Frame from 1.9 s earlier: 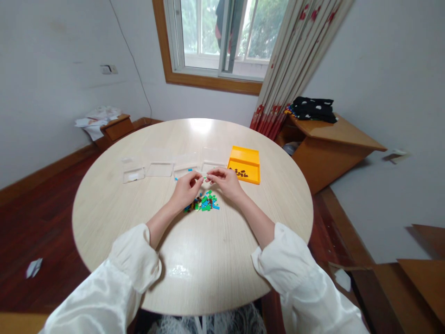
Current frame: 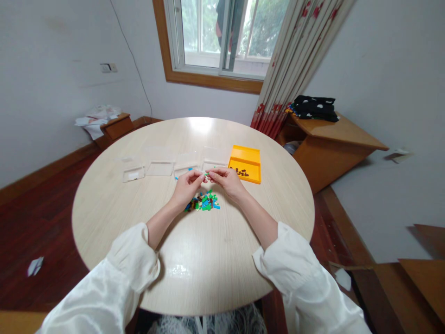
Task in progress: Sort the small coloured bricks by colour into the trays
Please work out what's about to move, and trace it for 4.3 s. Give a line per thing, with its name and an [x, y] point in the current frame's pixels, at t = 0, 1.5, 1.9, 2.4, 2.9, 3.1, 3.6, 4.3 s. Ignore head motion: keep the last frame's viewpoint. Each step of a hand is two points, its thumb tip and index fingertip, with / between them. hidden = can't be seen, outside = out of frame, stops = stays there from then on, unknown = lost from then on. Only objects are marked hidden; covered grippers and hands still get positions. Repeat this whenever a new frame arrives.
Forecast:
small green brick: [206, 174] [206, 175] [213, 169] [223, 166] [221, 170] [221, 170] hidden hidden
small green brick: hidden hidden hidden hidden hidden [209, 190] [205, 182] [205, 181]
left hand: [207, 175]/[205, 180] [207, 175]/[205, 181] [200, 172]/[201, 179] [197, 172]/[197, 182] [194, 170]/[193, 180] [192, 167]/[192, 177] [203, 173]/[200, 179] [207, 183]/[206, 180]
right hand: [207, 173]/[205, 173] [205, 178]/[204, 178] [213, 171]/[213, 172] [222, 167]/[221, 166] [211, 187]/[207, 188] [213, 191]/[209, 191] [208, 184]/[205, 185] [206, 182]/[206, 184]

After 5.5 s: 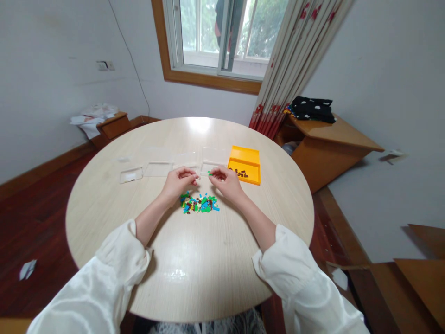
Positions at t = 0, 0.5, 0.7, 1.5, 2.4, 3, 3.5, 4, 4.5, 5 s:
small green brick: [210, 174] [220, 170] hidden hidden hidden hidden hidden hidden hidden hidden
small blue brick: hidden hidden hidden [201, 194] [185, 171] [180, 171] [181, 172] hidden hidden hidden
small blue brick: hidden hidden hidden hidden hidden [205, 194] [206, 191] [206, 185] [203, 184] [203, 182]
left hand: [201, 176]/[195, 175] [194, 175]/[195, 176] [190, 178]/[196, 178] [198, 194]/[201, 198] [186, 172]/[184, 172] [180, 172]/[182, 173] [179, 172]/[180, 174] [189, 176]/[190, 176] [202, 185]/[202, 186] [199, 182]/[200, 184]
right hand: [210, 177]/[208, 176] [220, 167]/[219, 161] [217, 172]/[213, 169] [212, 180]/[206, 180] [208, 189]/[203, 190] [207, 194]/[204, 197] [206, 190]/[205, 193] [205, 184]/[205, 188] stops

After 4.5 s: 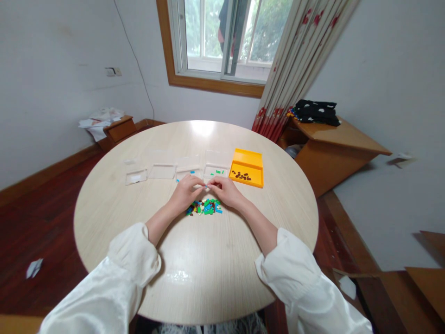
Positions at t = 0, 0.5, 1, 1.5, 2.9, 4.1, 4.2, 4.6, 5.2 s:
small blue brick: [207, 186] [206, 185] [184, 174] [184, 175] hidden hidden hidden hidden hidden
small blue brick: hidden hidden hidden [193, 195] [209, 188] [205, 185] [205, 185] [188, 174] [183, 175]
left hand: [205, 187]/[206, 188] [202, 185]/[203, 187] [183, 175]/[185, 176] [181, 176]/[183, 177] [197, 182]/[198, 183] [203, 185]/[204, 187] [203, 185]/[204, 187] [188, 176]/[190, 177] [182, 175]/[183, 177]
right hand: [207, 186]/[205, 189] [207, 186]/[205, 189] [204, 197]/[203, 197] [195, 200]/[189, 196] [210, 187]/[209, 190] [205, 183]/[206, 187] [205, 182]/[206, 187] [202, 189]/[201, 191] [192, 202]/[186, 200]

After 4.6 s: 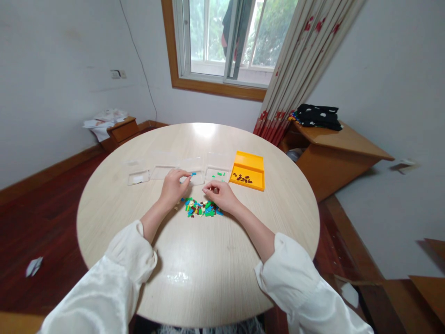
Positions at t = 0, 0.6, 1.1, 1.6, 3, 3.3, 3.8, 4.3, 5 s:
left hand: [190, 177]/[192, 179] [184, 176]/[185, 179] [184, 177]/[184, 180] [189, 175]/[183, 185] [188, 199]/[188, 197] [192, 189]/[192, 190] [204, 177]/[202, 180] [199, 174]/[200, 183] [185, 191]/[188, 193]
right hand: [204, 190]/[202, 193] [193, 203]/[188, 201] [203, 196]/[198, 199] [210, 192]/[207, 194] [225, 177]/[219, 167] [223, 177]/[216, 168] [206, 181]/[202, 174] [212, 177]/[209, 176] [222, 172]/[220, 173]

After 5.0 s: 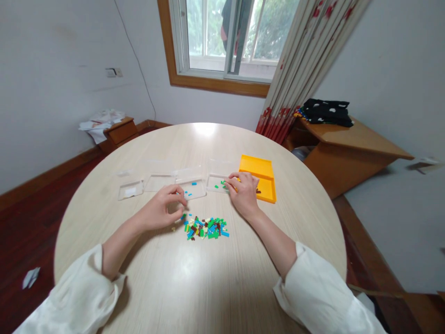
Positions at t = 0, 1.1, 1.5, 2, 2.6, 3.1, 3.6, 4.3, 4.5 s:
small green brick: hidden [189, 197] [189, 191] [191, 193] [197, 197] [205, 195] [227, 183] hidden hidden
left hand: [184, 208]/[187, 210] [188, 197]/[190, 201] [191, 189]/[188, 192] [193, 193]/[192, 190] [200, 198]/[201, 192] [197, 192]/[198, 190] [179, 201]/[177, 205] [174, 211]/[177, 205] [180, 219]/[181, 199]
right hand: [226, 182]/[223, 183] [221, 184]/[216, 183] [212, 191]/[207, 190] [206, 196]/[201, 195] [199, 203]/[194, 198] [205, 196]/[202, 195] [230, 180]/[226, 180] [215, 194]/[210, 191] [214, 197]/[209, 191]

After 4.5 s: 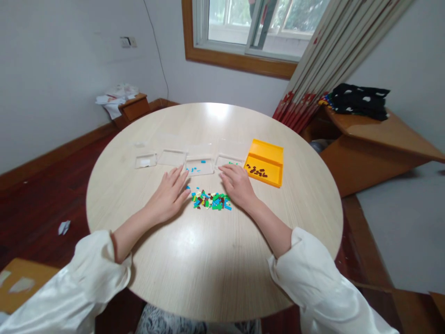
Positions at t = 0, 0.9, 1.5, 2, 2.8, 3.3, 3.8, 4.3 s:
yellow plastic case: [265, 162] [263, 155] [262, 151] stops
clear tray for green bricks: [230, 160] [231, 152] [232, 147] stops
clear tray for blue bricks: [200, 161] [205, 151] [207, 143] stops
empty clear tray: [172, 156] [175, 149] [180, 144] stops
small clear tray with white bricks: [146, 161] [146, 161] [146, 161] [149, 153] stops
pile of small coloured bricks: [211, 201] [211, 201] [211, 201] [206, 200] [213, 183] [216, 174] stops
left hand: [189, 190]/[190, 173] [195, 169]/[193, 157] [187, 160]/[183, 146] [168, 160]/[161, 149] [214, 177]/[211, 166] [206, 152]/[209, 158] [207, 153]/[206, 158] [210, 159]/[209, 162]

